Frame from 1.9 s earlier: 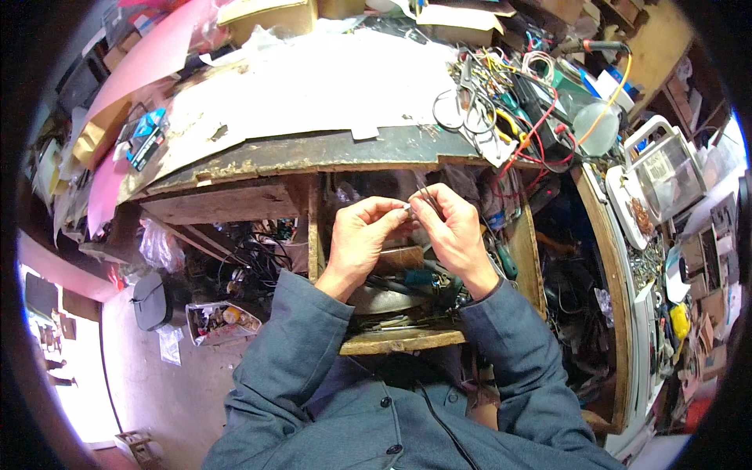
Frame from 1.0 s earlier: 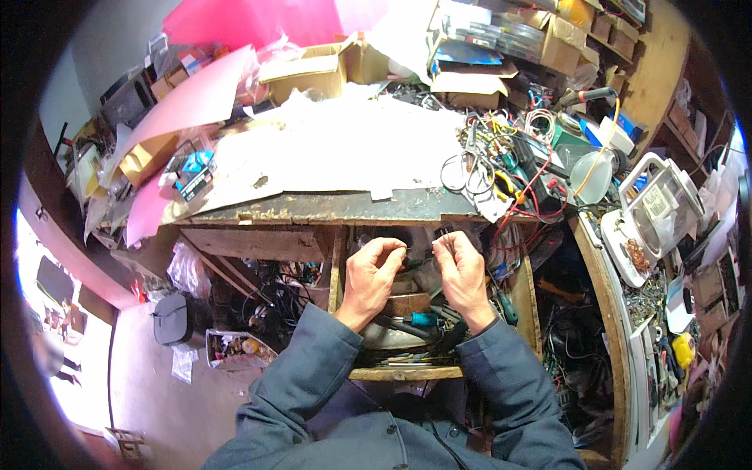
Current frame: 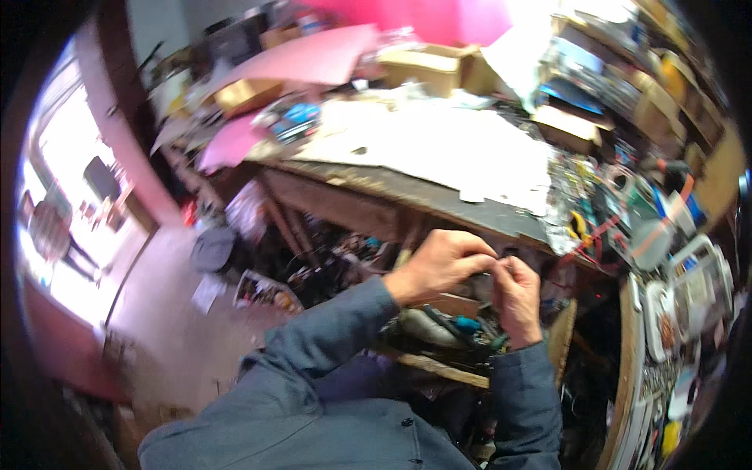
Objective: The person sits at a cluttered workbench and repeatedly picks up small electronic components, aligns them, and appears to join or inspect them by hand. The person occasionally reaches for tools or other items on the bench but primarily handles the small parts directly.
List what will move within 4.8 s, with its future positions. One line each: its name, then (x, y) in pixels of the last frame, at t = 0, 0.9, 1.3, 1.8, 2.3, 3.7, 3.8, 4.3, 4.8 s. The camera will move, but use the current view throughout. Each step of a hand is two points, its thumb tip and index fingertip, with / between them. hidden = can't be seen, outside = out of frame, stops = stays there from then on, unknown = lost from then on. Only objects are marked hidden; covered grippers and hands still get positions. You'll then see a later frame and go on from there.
metal tweezers: (493, 276) (473, 296) (467, 298) (460, 299) (461, 296) (469, 304) (465, 300) (446, 281) (443, 282)
small white paper slip: (471, 195) (471, 195) (471, 195) (467, 197) hidden (146, 231) (137, 232) (128, 192) hidden
left hand: (490, 260)/(492, 252) (255, 275)/(250, 268) (270, 251)/(266, 247) (471, 209)/(462, 188) (472, 189)/(466, 191) (153, 255)/(143, 247) (145, 263)/(136, 255) (275, 187)/(277, 174) (495, 198)/(498, 188)
right hand: (494, 264)/(491, 272) (459, 297)/(464, 307) (446, 309)/(451, 313) (443, 306)/(448, 311) (453, 300)/(461, 308) (458, 304)/(465, 313) (448, 305)/(453, 315) (431, 285)/(437, 284) (438, 285)/(449, 286)

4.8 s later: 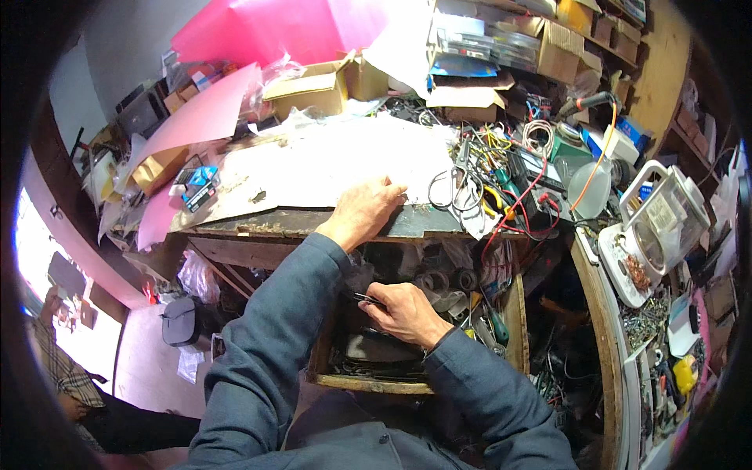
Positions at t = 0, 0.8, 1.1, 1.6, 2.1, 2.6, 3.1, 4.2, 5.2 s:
metal tweezers: (369, 300) (389, 264) (391, 265) (388, 269) (388, 272) stops
small metal electronic component: hidden (368, 254) (377, 261) (380, 264) (381, 267) stops
left hand: (400, 200)/(401, 188) (368, 261)/(366, 250) (376, 269)/(374, 260) (378, 271)/(379, 261) (379, 275)/(379, 265) stops
right hand: (364, 304)/(377, 301) (393, 270)/(392, 267) (390, 272)/(392, 266) (389, 275)/(389, 271) (388, 276)/(390, 274) (388, 277)/(387, 273) (387, 276)/(387, 274) (387, 279)/(394, 281) (390, 277)/(389, 288)

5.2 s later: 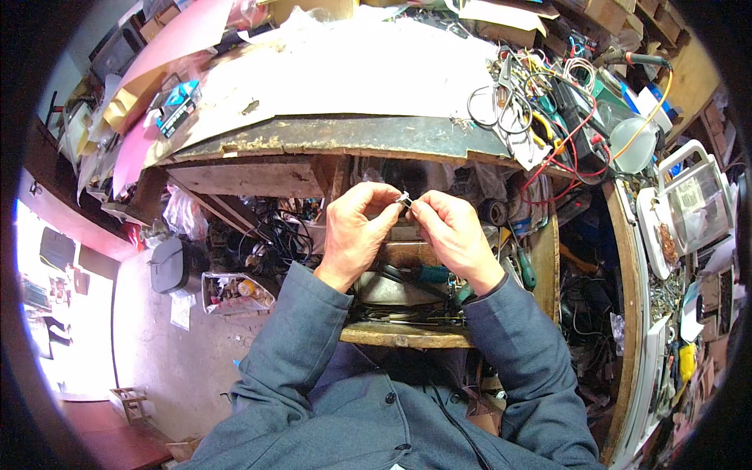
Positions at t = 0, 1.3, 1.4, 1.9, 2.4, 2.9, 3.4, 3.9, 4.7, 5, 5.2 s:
right hand: (415, 205)/(412, 218) (412, 208)/(416, 215) (412, 208)/(416, 215) (409, 208)/(413, 216) (410, 207)/(412, 212) (409, 213)/(413, 209) (414, 213)/(424, 199) (414, 218)/(416, 207) (415, 206)/(412, 202) stops

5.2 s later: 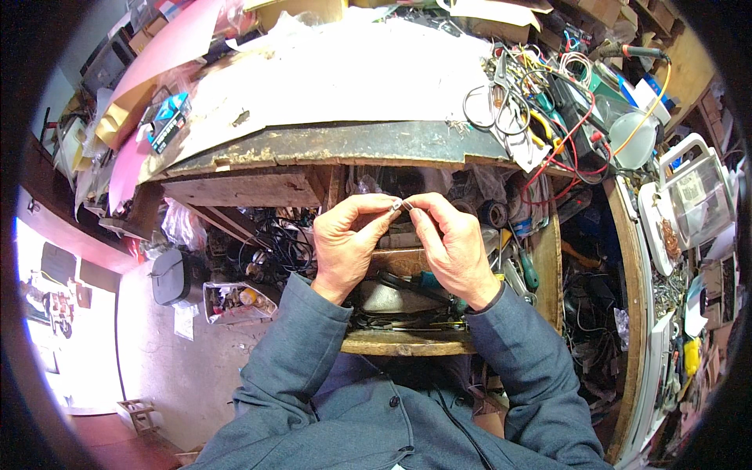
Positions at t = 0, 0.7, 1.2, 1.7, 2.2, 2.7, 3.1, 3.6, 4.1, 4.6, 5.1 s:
left hand: (394, 214)/(392, 202) (394, 219)/(395, 207) (389, 207)/(386, 198) (380, 202)/(390, 200) (392, 208)/(391, 199) stops

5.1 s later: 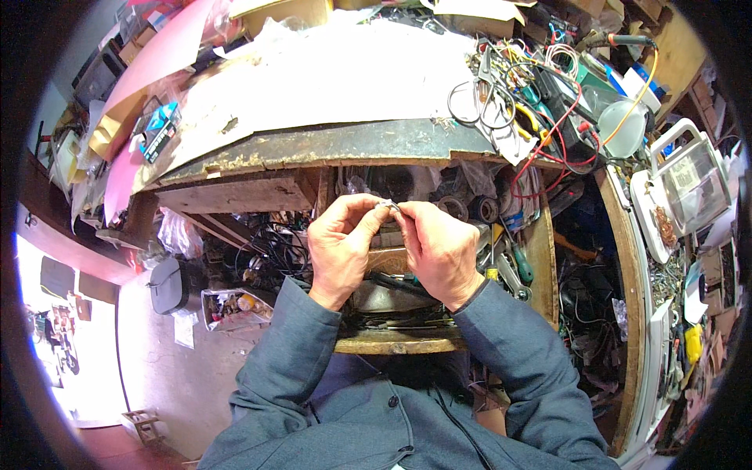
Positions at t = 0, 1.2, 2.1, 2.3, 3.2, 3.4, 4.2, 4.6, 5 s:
metal tweezers: (397, 208) (408, 193) (410, 206) (417, 201) (417, 200) (419, 200) (430, 192) (451, 181) (453, 182)
small metal electronic component: (389, 204) (385, 204) (393, 211) (395, 208) (394, 209) (396, 208) (406, 192) (428, 177) (425, 172)
left hand: (383, 211)/(382, 201) (384, 212)/(383, 204) (389, 216)/(388, 207) (394, 219)/(392, 200) (393, 219)/(395, 214) (393, 218)/(396, 214) (384, 216)/(382, 218) (406, 152)/(404, 142) (431, 112)/(433, 103)
right hand: (399, 216)/(403, 210) (411, 201)/(410, 201) (404, 214)/(403, 206) (405, 209)/(403, 208) (402, 209)/(401, 210) (403, 209)/(402, 208) (413, 196)/(410, 198) (434, 185)/(432, 186) (432, 180)/(428, 182)

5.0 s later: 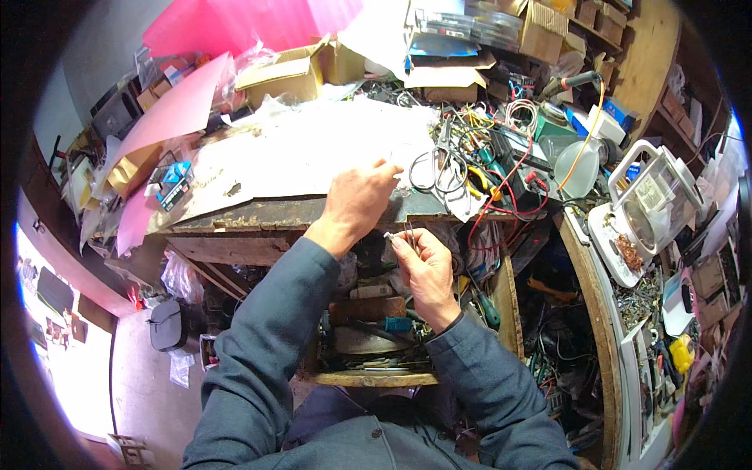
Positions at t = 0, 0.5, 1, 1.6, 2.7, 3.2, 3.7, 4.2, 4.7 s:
metal tweezers: (412, 242) (391, 269) (378, 273) (369, 284) (381, 270) (399, 252) (397, 252) (377, 256) (376, 257)
small metal electronic component: (389, 235) (370, 273) hidden hidden hidden hidden hidden hidden hidden
left hand: (394, 183)/(396, 175) (356, 278)/(355, 275) (214, 345)/(211, 340) (224, 256)/(220, 247) (366, 173)/(370, 171) (364, 248)/(371, 245) (372, 262)/(373, 251) (367, 259)/(366, 246) (363, 264)/(365, 251)
right hand: (394, 241)/(392, 243) (377, 274)/(375, 270) (368, 282)/(367, 279) (355, 294)/(356, 291) (367, 277)/(370, 277) (382, 258)/(378, 251) (384, 256)/(378, 254) (382, 261)/(375, 253) (381, 263)/(374, 253)

